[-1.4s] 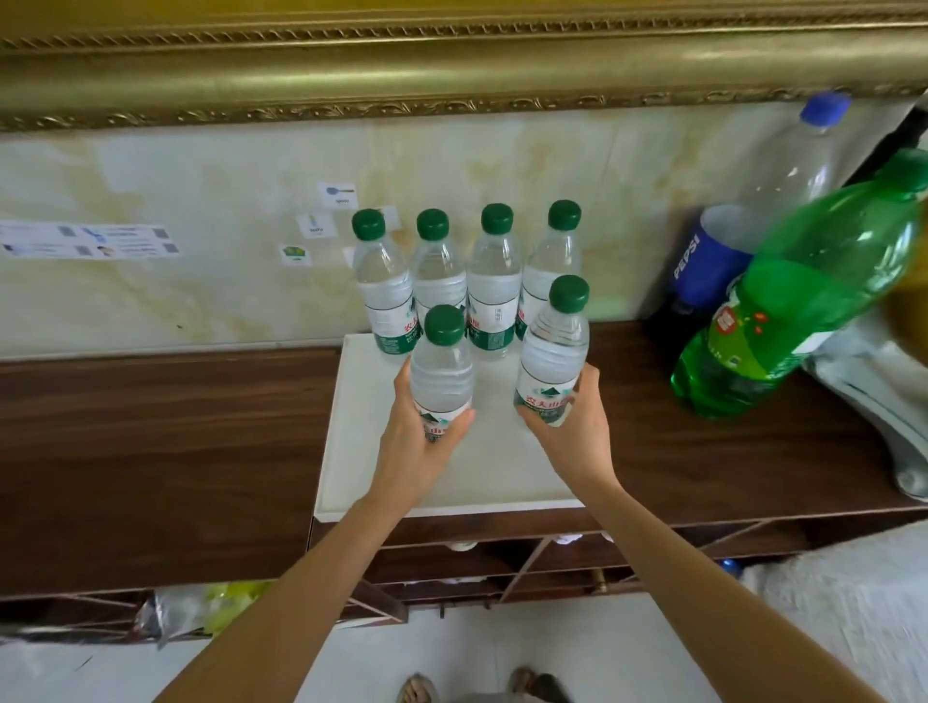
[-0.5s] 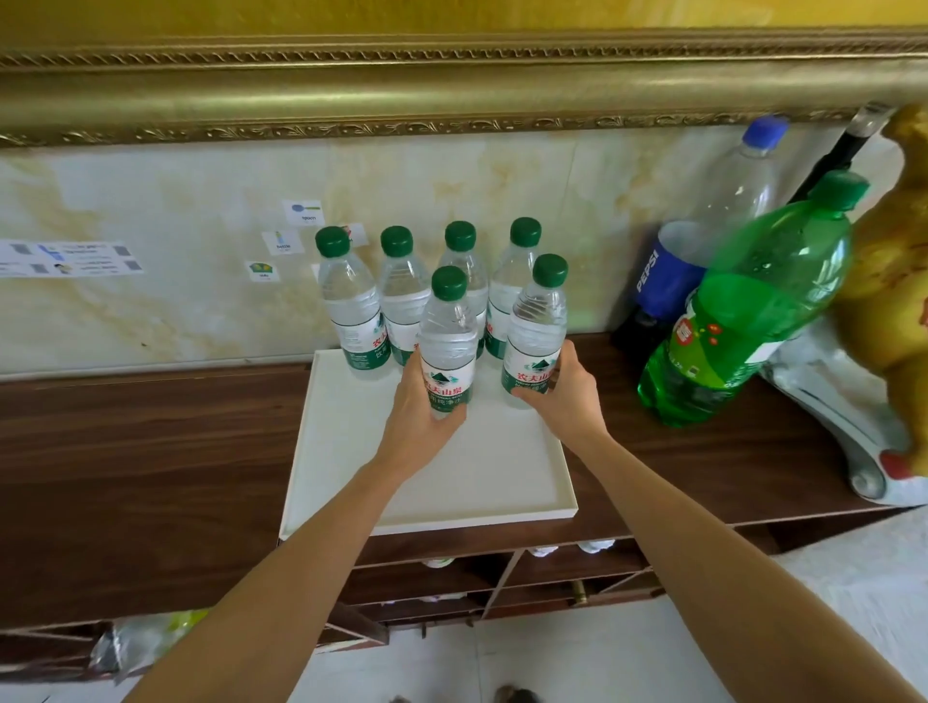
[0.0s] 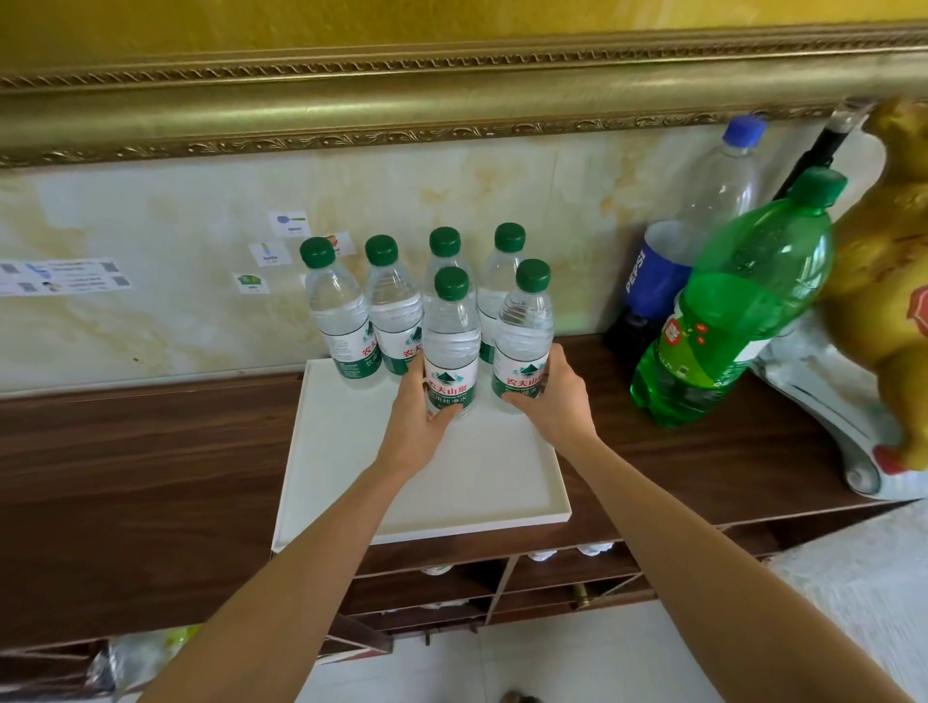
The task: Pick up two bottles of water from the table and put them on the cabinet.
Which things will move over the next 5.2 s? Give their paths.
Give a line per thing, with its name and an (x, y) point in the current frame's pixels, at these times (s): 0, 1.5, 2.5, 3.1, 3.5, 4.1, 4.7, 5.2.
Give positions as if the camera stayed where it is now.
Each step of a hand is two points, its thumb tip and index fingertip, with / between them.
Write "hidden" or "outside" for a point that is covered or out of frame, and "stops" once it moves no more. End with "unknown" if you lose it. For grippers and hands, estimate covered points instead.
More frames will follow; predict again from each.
left hand: (460, 405)/(431, 345) (440, 400)/(417, 360) unknown
right hand: (500, 388)/(530, 353) (517, 393)/(542, 367) outside unknown

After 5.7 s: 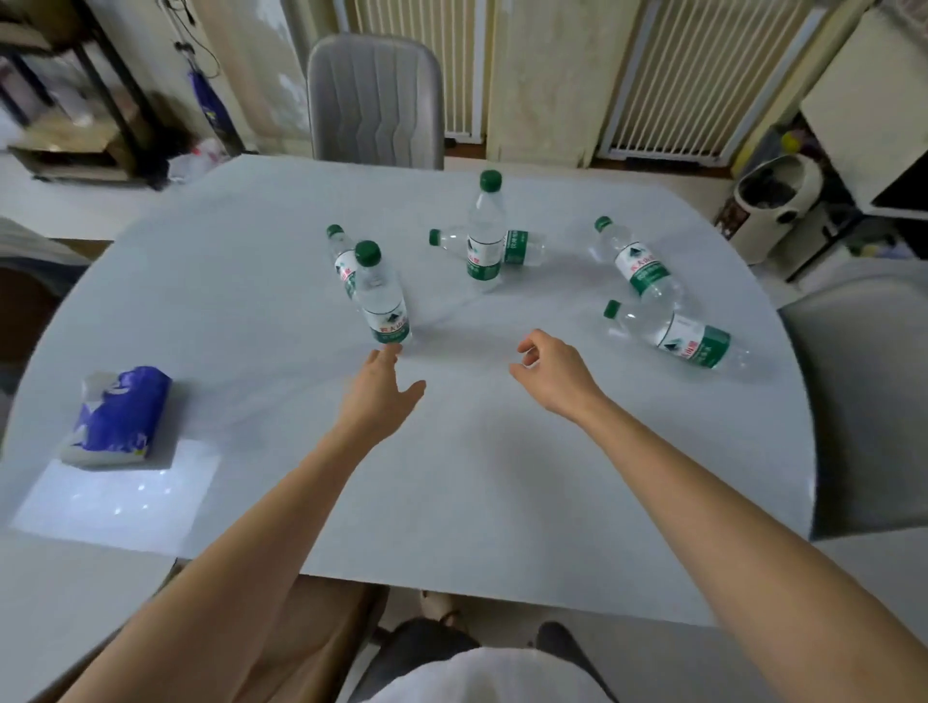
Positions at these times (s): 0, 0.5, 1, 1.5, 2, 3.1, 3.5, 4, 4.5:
green-capped water bottle: (380, 297) (380, 297) (385, 289) (406, 334) (321, 421) hidden hidden hidden hidden
green-capped water bottle: (487, 232) (487, 232) (482, 227) (499, 311) (440, 371) hidden hidden hidden hidden
left hand: (422, 381)/(398, 347) (406, 289)/(353, 262) (411, 291)/(378, 276) (438, 336)/(404, 324) (340, 399)/(315, 385) unknown
right hand: (514, 364)/(522, 351) (483, 271)/(511, 246) (462, 239)/(487, 222) (481, 334)/(495, 307) (413, 367)/(413, 368) unknown

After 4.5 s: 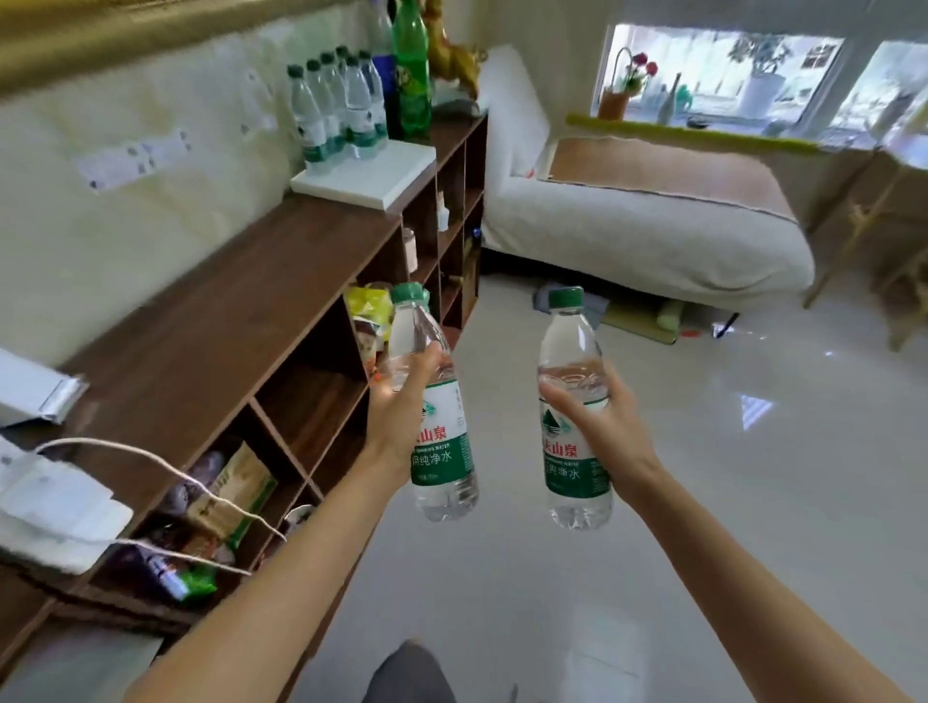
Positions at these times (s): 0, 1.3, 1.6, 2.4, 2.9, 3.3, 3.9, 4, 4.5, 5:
green-capped water bottle: (431, 403) (344, 109) (334, 110) (334, 137) (335, 138) (333, 134) (328, 126) stops
green-capped water bottle: (574, 409) (378, 92) (366, 98) (351, 121) (344, 118) stops
left hand: (441, 349)/(437, 356) (346, 89)/(330, 100) (343, 109)/(321, 100) (360, 162)/(333, 155) (357, 167)/(330, 156) (356, 166)/(333, 158) (350, 158)/(328, 151) (350, 158)/(327, 151) (350, 159)/(328, 153) (337, 162)/(328, 159)
right hand: (536, 385)/(557, 361) (367, 99)/(366, 89) (358, 115)/(356, 94) (363, 156)/(367, 149) (355, 153)/(364, 151) (361, 158)/(367, 156) (364, 156)/(367, 157) (363, 156)/(367, 156) (363, 156)/(366, 155) (356, 146)/(352, 144)

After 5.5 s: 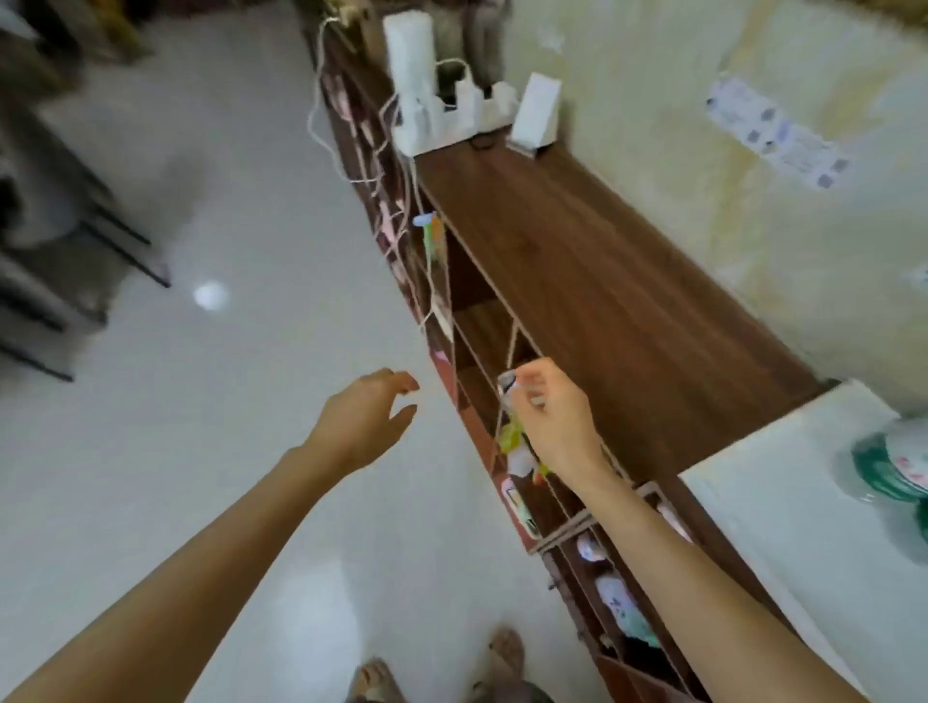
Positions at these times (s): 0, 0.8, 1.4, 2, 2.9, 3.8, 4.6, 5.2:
left hand: (415, 400)/(418, 382) outside outside outside outside outside outside outside
right hand: (515, 391)/(514, 379) outside outside outside outside outside outside outside

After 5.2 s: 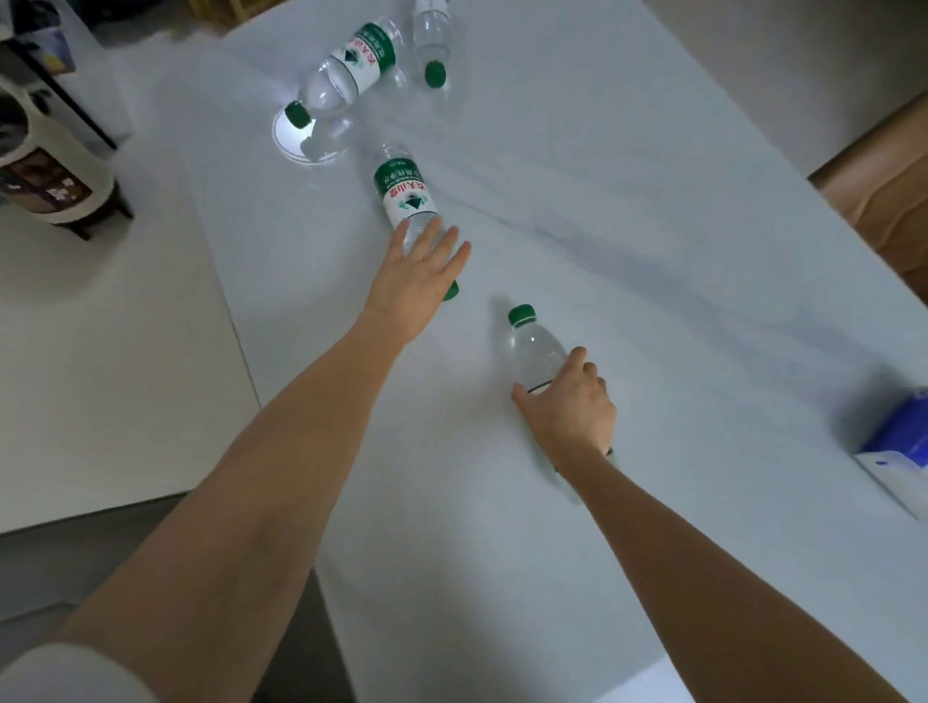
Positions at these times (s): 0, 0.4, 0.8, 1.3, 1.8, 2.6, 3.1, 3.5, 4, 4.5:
green-capped water bottle: (558, 399) (559, 394) (567, 389) (558, 411) (598, 604) outside hidden hidden hidden hidden
green-capped water bottle: (413, 215) (406, 237) (399, 387) (426, 433) (448, 556) outside hidden hidden hidden hidden
left hand: (430, 276)/(463, 234) (420, 282)/(436, 249) (462, 389)/(433, 353) (448, 457)/(405, 434) (480, 564)/(470, 559) outside unknown
right hand: (521, 381)/(567, 366) (526, 369)/(574, 360) (533, 366)/(581, 357) (525, 395)/(575, 378) (579, 561)/(567, 560) unknown

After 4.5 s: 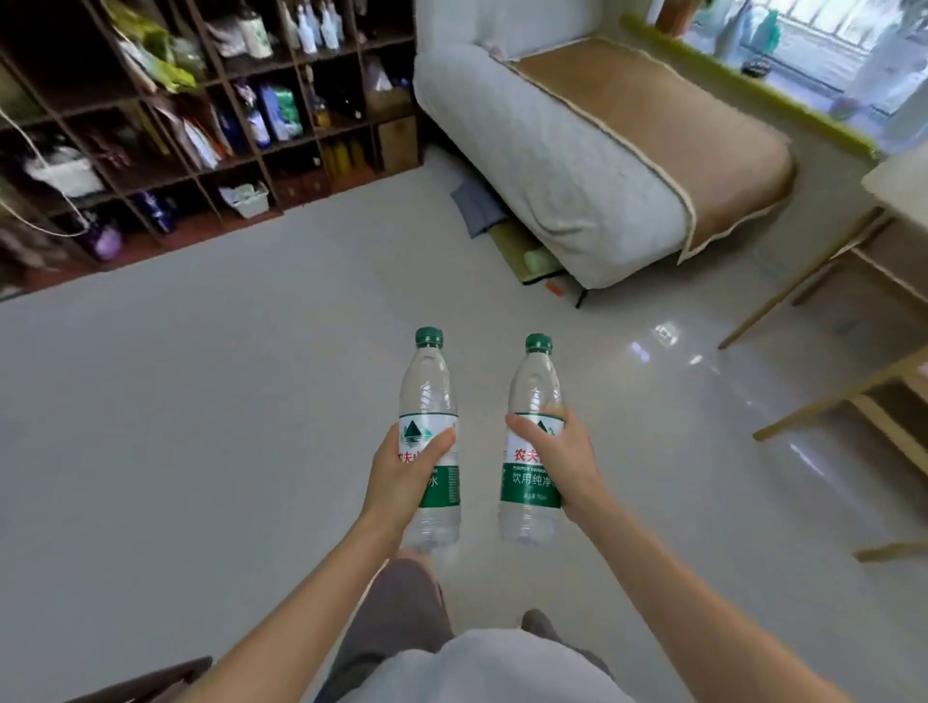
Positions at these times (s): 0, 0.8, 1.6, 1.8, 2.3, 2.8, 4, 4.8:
green-capped water bottle: (532, 439) (404, 97) outside outside outside outside outside outside
green-capped water bottle: (429, 436) (346, 105) outside outside outside outside outside outside
left hand: (448, 430)/(438, 423) (359, 96)/(349, 102) outside outside outside outside outside outside
right hand: (504, 422)/(526, 412) (385, 97)/(400, 95) outside outside outside outside outside outside

